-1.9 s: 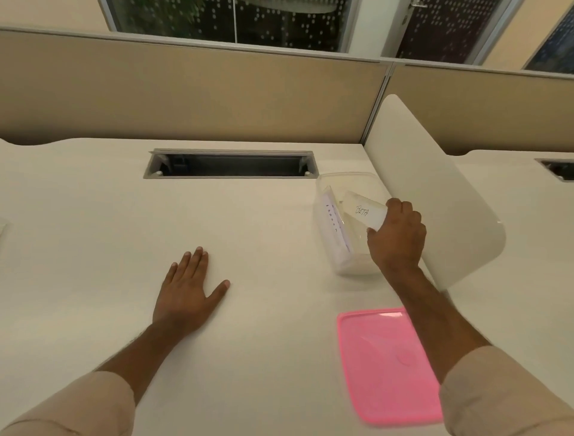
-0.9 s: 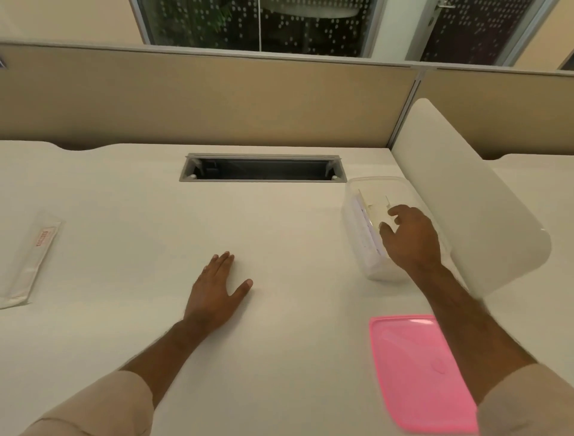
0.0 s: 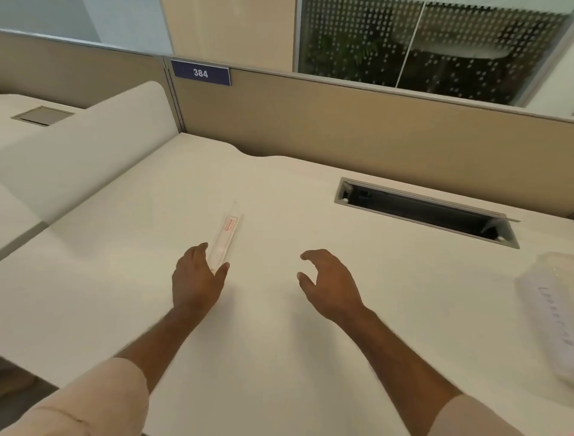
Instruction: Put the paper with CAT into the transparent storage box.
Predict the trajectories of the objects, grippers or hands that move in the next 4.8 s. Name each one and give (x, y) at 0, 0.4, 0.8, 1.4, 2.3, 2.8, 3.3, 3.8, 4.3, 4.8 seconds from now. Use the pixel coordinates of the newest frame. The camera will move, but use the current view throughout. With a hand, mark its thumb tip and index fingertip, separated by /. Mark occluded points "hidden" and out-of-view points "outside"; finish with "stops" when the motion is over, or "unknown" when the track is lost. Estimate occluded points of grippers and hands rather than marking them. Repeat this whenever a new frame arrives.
CAT paper in clear holder: (223, 243) (225, 238) (276, 249) (332, 294) (353, 322) (363, 329) (382, 331) (395, 334) (406, 334) (449, 336)
left hand: (225, 265)/(204, 248) (206, 257)/(208, 274) (235, 268)/(238, 270) (281, 304)/(286, 300) (304, 287)/(311, 306) (312, 294)/(311, 296) (312, 315)/(320, 298) (322, 318)/(330, 301) (338, 314)/(337, 292) (371, 311)/(368, 293)
right hand: (301, 272)/(302, 256) (275, 269)/(276, 253) (314, 262)/(327, 234) (388, 297)/(384, 296) (427, 341)/(427, 335) (439, 335)/(436, 333) (464, 337)/(460, 335) (484, 342)/(480, 339) (503, 348)/(499, 348) (551, 405)/(539, 333)

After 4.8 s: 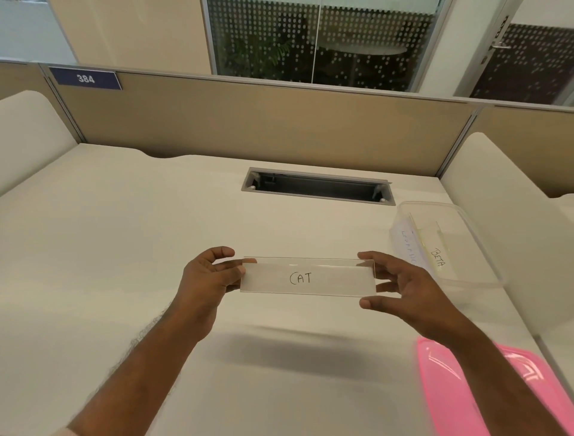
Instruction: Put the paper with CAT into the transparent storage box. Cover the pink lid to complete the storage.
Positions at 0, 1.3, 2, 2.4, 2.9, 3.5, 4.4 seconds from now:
CAT paper in clear holder: (307, 277) (487, 224) (459, 239) (449, 244) (442, 249) stops
pink plastic lid: (493, 391) (493, 391) (493, 391) (493, 391) (493, 391) (493, 391) (442, 359)
left hand: (240, 270)/(233, 254) (342, 278)/(321, 251) (342, 278)/(321, 252) (343, 278)/(322, 251) (342, 278)/(321, 251) (333, 280)/(321, 261) (368, 344)/(356, 321)
right hand: (362, 306)/(359, 256) (498, 244)/(533, 223) (468, 265)/(493, 245) (456, 275)/(477, 257) (460, 257)/(470, 253) (464, 341)/(448, 325) (419, 300)/(409, 298)

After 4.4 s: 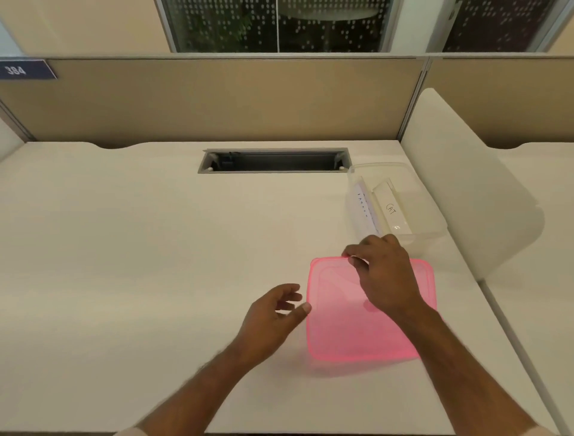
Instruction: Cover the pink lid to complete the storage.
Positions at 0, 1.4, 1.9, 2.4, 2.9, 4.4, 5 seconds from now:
pink plastic lid: (370, 309) (240, 268) (312, 203) (372, 198) (409, 190) (395, 199) (394, 200)
left hand: (307, 304)/(299, 285) (155, 252)/(198, 259) (271, 243)/(264, 234) (327, 212)/(330, 211) (370, 202)/(372, 199) (360, 176)/(346, 175) (357, 165)/(348, 164)
right hand: (355, 258)/(345, 257) (311, 289)/(294, 274) (352, 242)/(341, 235) (403, 216)/(413, 199) (434, 197)/(445, 188) (431, 198)/(431, 196) (414, 178)/(425, 183)

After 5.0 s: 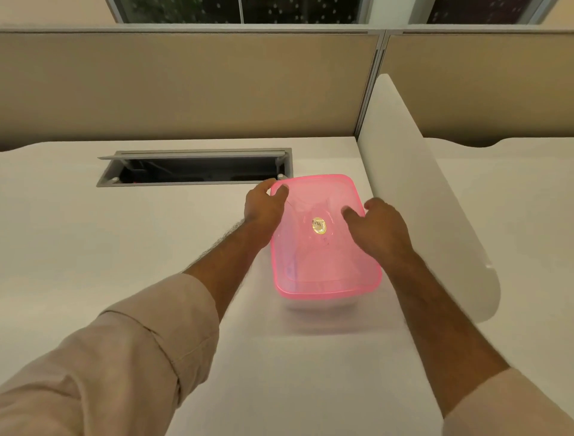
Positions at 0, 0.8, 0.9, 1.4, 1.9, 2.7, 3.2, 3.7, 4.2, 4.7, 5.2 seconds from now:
left hand: (282, 183)/(275, 179) (277, 181)/(274, 180) (277, 180)/(274, 180) (277, 181)/(274, 180) (280, 180)/(276, 178) (285, 239)/(273, 259) (277, 243)/(271, 262) (297, 259)/(282, 293) (295, 268)/(271, 289) stops
right hand: (348, 206)/(367, 208) (347, 175)/(359, 197) (350, 179)/(363, 201) (372, 234)/(379, 274) (374, 235)/(380, 271) (375, 238)/(377, 265) stops

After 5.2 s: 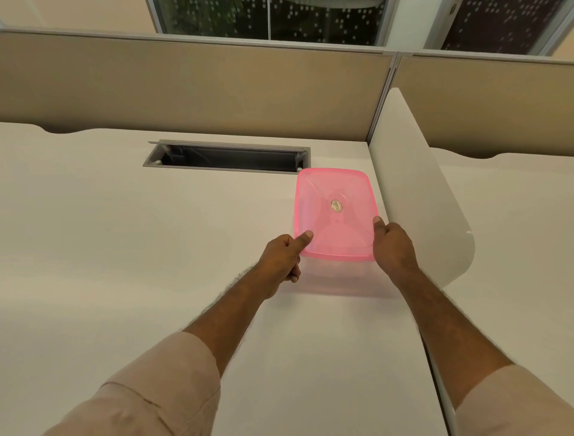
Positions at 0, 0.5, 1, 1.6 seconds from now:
pink plastic lid: (336, 212) (336, 219) (337, 221) (335, 229)
left hand: (310, 231)/(293, 251) (312, 239)/(295, 263) (305, 189)/(293, 186) (307, 171)/(301, 183)
right hand: (379, 216)/(377, 237) (379, 222)/(381, 244) (368, 190)/(377, 192) (357, 171)/(365, 184)

